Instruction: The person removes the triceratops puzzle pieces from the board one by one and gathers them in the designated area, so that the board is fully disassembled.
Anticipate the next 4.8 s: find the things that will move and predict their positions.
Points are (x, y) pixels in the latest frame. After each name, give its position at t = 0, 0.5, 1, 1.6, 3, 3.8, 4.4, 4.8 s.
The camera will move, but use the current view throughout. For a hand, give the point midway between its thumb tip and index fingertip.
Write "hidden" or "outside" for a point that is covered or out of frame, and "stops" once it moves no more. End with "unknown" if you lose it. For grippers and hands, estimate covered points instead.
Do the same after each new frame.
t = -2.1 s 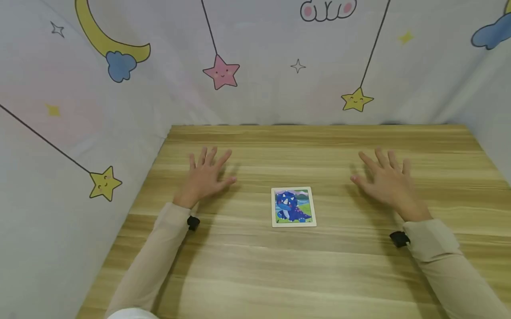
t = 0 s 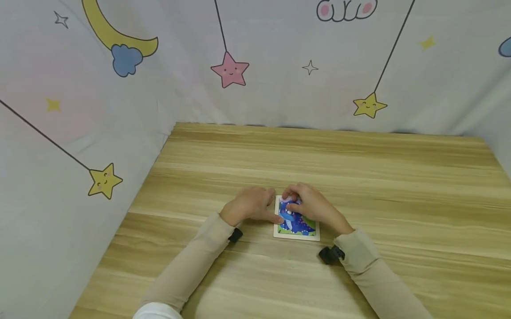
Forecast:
blue and pink corner puzzle piece: (284, 205) (284, 205) (284, 205) (283, 206) (284, 208) (312, 195) (337, 202) (335, 203)
right hand: (281, 204) (277, 202) (278, 203) (280, 205) (277, 203) (306, 190) (328, 195) (325, 194)

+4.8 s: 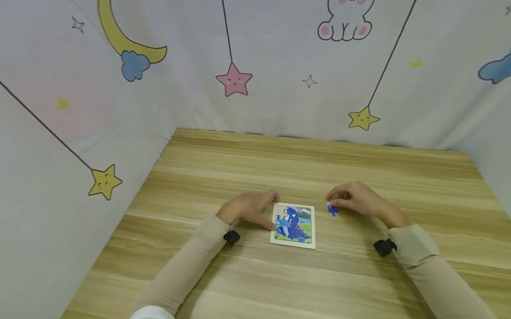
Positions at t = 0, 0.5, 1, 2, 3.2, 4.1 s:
left hand: (273, 215) (274, 211) (273, 212) (273, 212) (286, 237) (291, 230)
right hand: (322, 200) (286, 208) (284, 212) (285, 209) (287, 207) (289, 207)

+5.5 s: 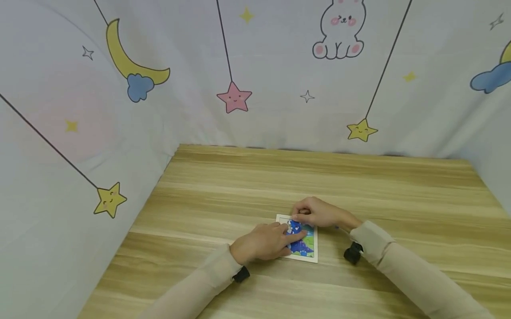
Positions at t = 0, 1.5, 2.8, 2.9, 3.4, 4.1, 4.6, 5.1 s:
dark blue dinosaur frill puzzle piece: (296, 224) (302, 220) hidden hidden hidden hidden (354, 220) (354, 220)
teal mountain corner puzzle piece: (309, 229) (309, 229) (309, 229) (309, 229) (312, 227) (354, 217) (377, 222) (374, 222)
right hand: (288, 219) (292, 215) (318, 214) (310, 217) (306, 224) (346, 210) (371, 215) (359, 209)

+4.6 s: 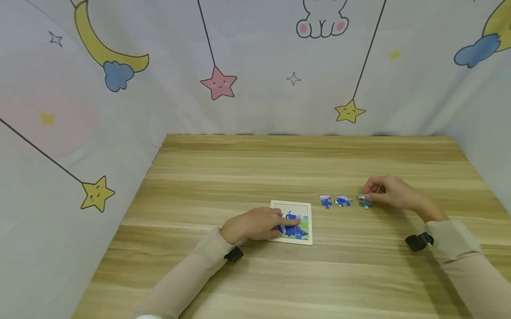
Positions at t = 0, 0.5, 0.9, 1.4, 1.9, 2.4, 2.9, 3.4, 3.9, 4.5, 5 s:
light blue dinosaur snout puzzle piece: hidden hidden (277, 222) (277, 220) (279, 217) (293, 210) (334, 215) (327, 217) stops
left hand: (286, 226) (280, 233) (267, 237) stops
right hand: (358, 195) (347, 190) (300, 196) (274, 217) (276, 213) (290, 205) (327, 209) (323, 211) (312, 210) (286, 218) (290, 212)

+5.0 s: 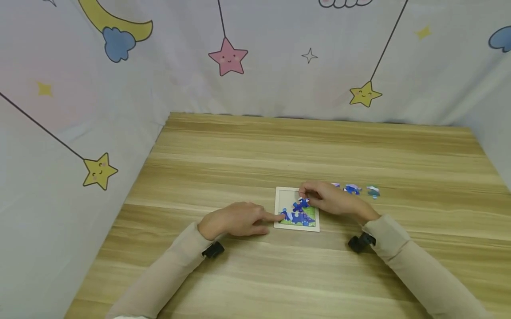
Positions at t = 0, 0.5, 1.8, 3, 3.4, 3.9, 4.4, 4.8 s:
dark blue cross-shaped puzzle piece: (301, 205) (300, 202) (358, 201) hidden hidden hidden (359, 202) (359, 202)
green and light blue puzzle piece: (311, 211) (311, 211) (311, 211) (312, 206) (313, 205) (318, 203) (383, 196) (383, 203)
left hand: (272, 223) (273, 222) (275, 220) (276, 219) (284, 222) stops
right hand: (299, 199) (296, 195) (354, 194) (308, 206) (309, 205) (316, 199) (378, 192) (379, 200)

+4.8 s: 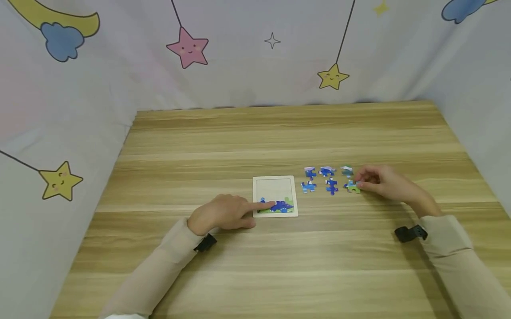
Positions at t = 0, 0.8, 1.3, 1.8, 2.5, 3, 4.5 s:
left hand: (260, 213) (259, 213) (246, 209) (242, 213) (245, 211) (246, 213) (257, 225)
right hand: (350, 183) (306, 185) (296, 188) (282, 191) (284, 192) (277, 191) (254, 200)

